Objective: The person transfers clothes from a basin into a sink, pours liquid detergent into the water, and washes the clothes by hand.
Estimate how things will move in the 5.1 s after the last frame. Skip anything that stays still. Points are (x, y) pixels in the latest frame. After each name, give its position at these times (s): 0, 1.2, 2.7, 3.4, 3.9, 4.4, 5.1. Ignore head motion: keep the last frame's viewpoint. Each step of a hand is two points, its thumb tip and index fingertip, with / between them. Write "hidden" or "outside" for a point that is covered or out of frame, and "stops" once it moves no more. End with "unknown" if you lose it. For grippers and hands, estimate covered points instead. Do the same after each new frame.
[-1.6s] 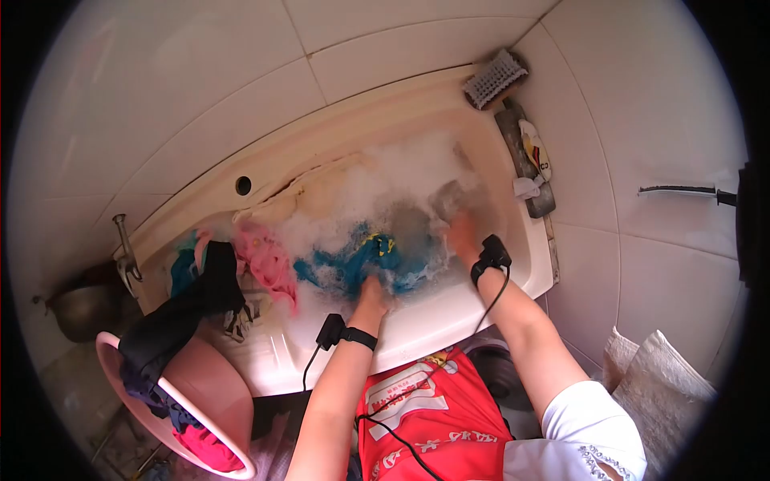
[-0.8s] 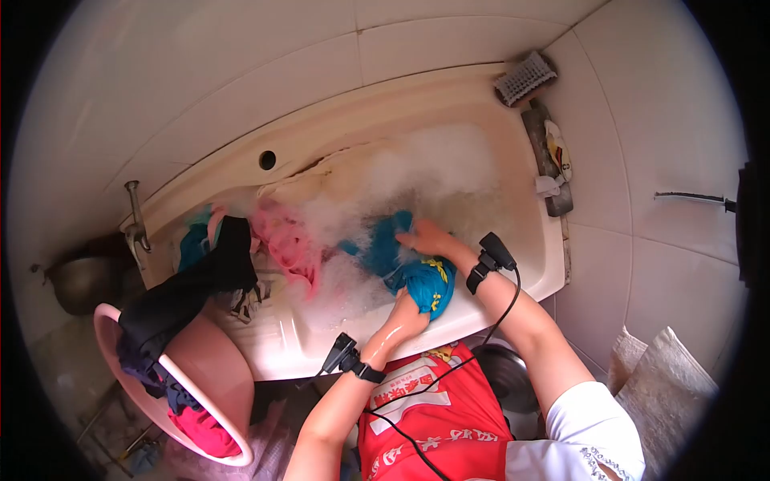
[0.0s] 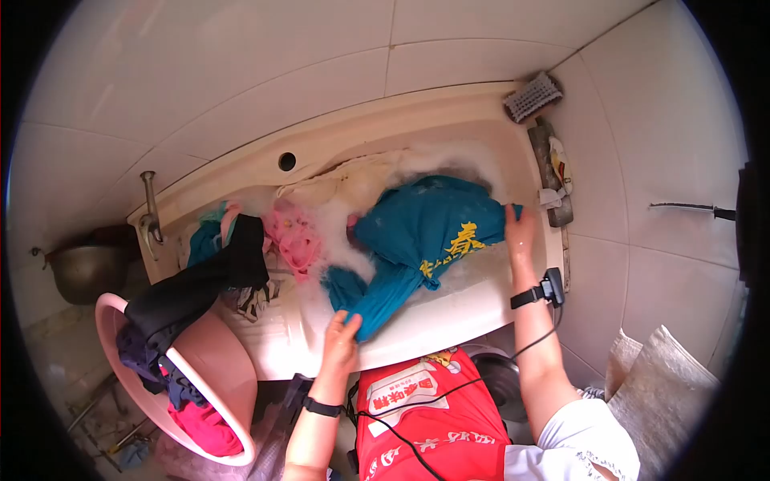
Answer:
teal shirt with yellow print: (421, 234) (397, 270) (395, 252) (490, 269) (491, 214) (496, 226) (479, 229)
pink shirt with yellow print: (292, 238) (292, 238) (292, 238) (292, 238) (292, 238) (310, 253) (373, 242)
left hand: (357, 314)/(353, 312) (399, 297)/(387, 255) (377, 283)/(372, 252) (471, 271)/(456, 242) (508, 258)/(511, 249) (334, 264)/(321, 250) (325, 261)/(325, 249)
right hand: (507, 203)/(511, 203) (439, 275)/(423, 244) (424, 253)/(418, 233) (516, 346)/(536, 304) (485, 231)/(487, 223) (457, 244)/(459, 231) (520, 212)/(513, 207)

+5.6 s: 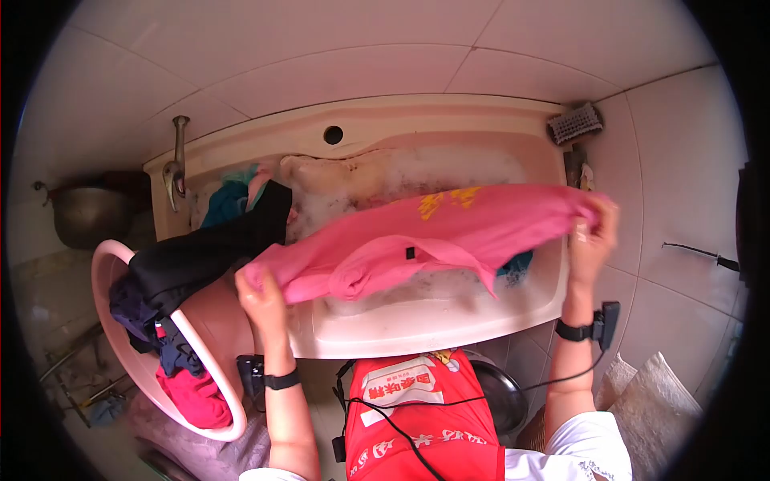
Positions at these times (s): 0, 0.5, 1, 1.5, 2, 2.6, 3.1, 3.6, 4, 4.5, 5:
teal shirt with yellow print: (516, 266) (516, 266) (516, 266) (516, 266) (515, 232) (576, 291) (576, 291) (493, 273) (521, 226) stops
pink shirt with yellow print: (415, 240) (407, 233) (398, 243) (443, 283) (394, 313) (201, 343) (407, 244) (380, 230) (391, 229) (379, 241) (350, 235)
left hand: (266, 268)/(254, 261) (388, 260)/(384, 230) (377, 285)/(368, 266) (439, 301)/(415, 249) (348, 298)/(307, 240) outside/(109, 351) (250, 296)/(238, 254) (270, 265)/(276, 249) (406, 221)/(409, 186) (345, 222)/(341, 209) (398, 217)/(393, 196)
right hand: (580, 218)/(585, 200) (438, 242)/(428, 225) (463, 282)/(460, 279) (469, 302)/(467, 261) (492, 249)/(488, 239) (400, 223)/(401, 203) (487, 199)/(493, 171) (490, 260)/(490, 253) (450, 214)/(437, 196) (421, 241)/(412, 233) (444, 246)/(437, 228)

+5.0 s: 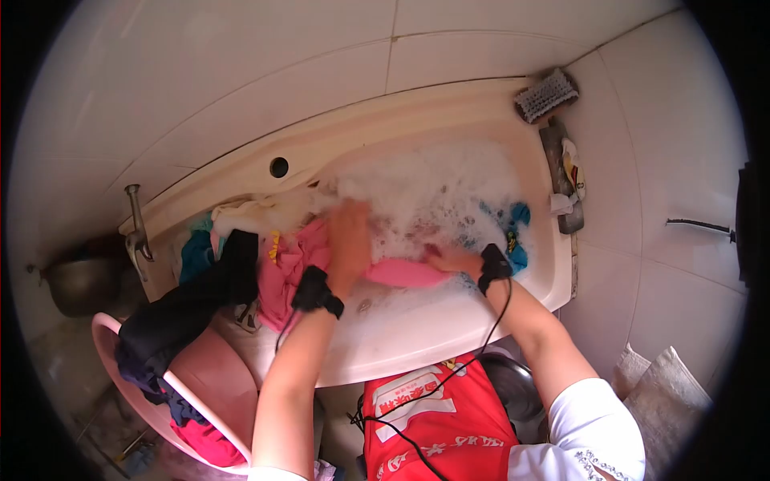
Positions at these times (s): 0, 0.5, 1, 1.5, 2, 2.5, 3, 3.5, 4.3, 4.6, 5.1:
pink shirt with yellow print: (325, 265) (318, 273) (325, 272) (336, 272) (329, 269) (347, 263) (343, 265) (352, 262) (367, 257) (372, 249) (372, 259)
left hand: (371, 235)/(362, 214) (370, 253)/(366, 241) (352, 248)/(347, 229) (370, 268)/(376, 265) (354, 260)/(351, 250) (363, 259)/(376, 257) (356, 256)/(355, 249) (370, 270)/(371, 272) (388, 279)/(378, 257) (347, 272)/(337, 245) (340, 257)/(339, 246)
right hand: (427, 254)/(416, 236) (425, 265)/(427, 245) (413, 245)/(412, 237) (379, 269)/(375, 258) (371, 236)/(377, 230) (397, 233)/(395, 226) (362, 246)/(366, 240) (414, 249)/(410, 235) (420, 214)/(422, 200) (386, 258)/(372, 231) (419, 270)/(408, 250)

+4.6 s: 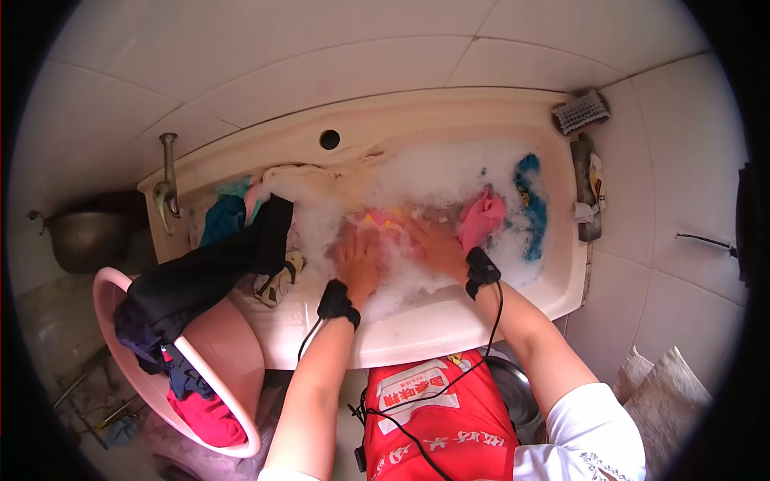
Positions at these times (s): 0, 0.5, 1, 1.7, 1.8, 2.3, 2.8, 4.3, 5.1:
pink shirt with yellow print: (403, 234) (400, 246) (459, 304) (389, 234) (391, 234) (404, 247) (454, 278) (510, 254) (509, 251)
cream garment: (322, 180) (322, 180) (322, 180) (322, 180) (322, 180) (322, 180) (322, 180) (322, 180) (395, 186)
left hand: (375, 256)/(368, 227) (372, 239)/(372, 228) (389, 267)/(387, 251) (357, 271)/(342, 234) (376, 265)/(375, 221) (385, 273)/(382, 264) (438, 286)/(400, 226) (498, 275)/(500, 254) (390, 197)/(386, 184)
right hand: (415, 245)/(406, 216) (442, 262)/(434, 242) (513, 391)/(508, 277) (422, 232)/(421, 200) (413, 256)/(406, 225) (448, 259)/(445, 251) (493, 320)/(489, 293) (512, 243)/(513, 219) (515, 239)/(515, 230)

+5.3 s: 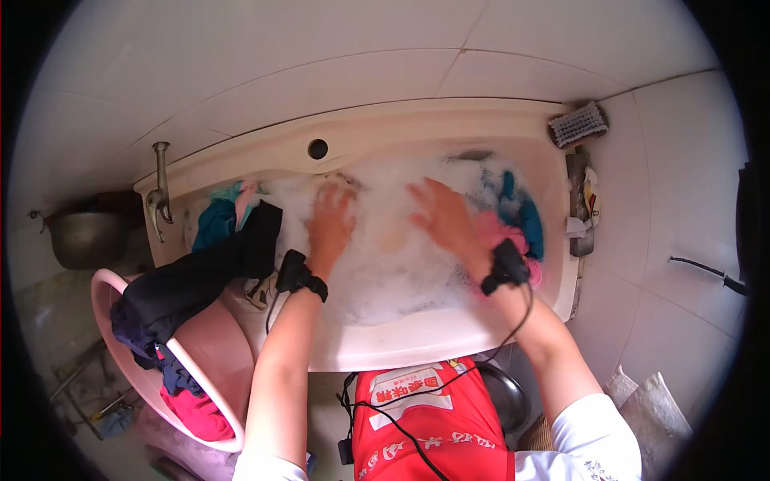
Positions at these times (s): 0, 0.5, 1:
cream garment: (379, 228) (375, 229) (371, 252)
left hand: (347, 213)/(346, 193) (344, 239)/(343, 229) (364, 251)/(341, 241)
right hand: (423, 216)/(424, 198) (414, 257)/(420, 249) (403, 251)/(418, 250)

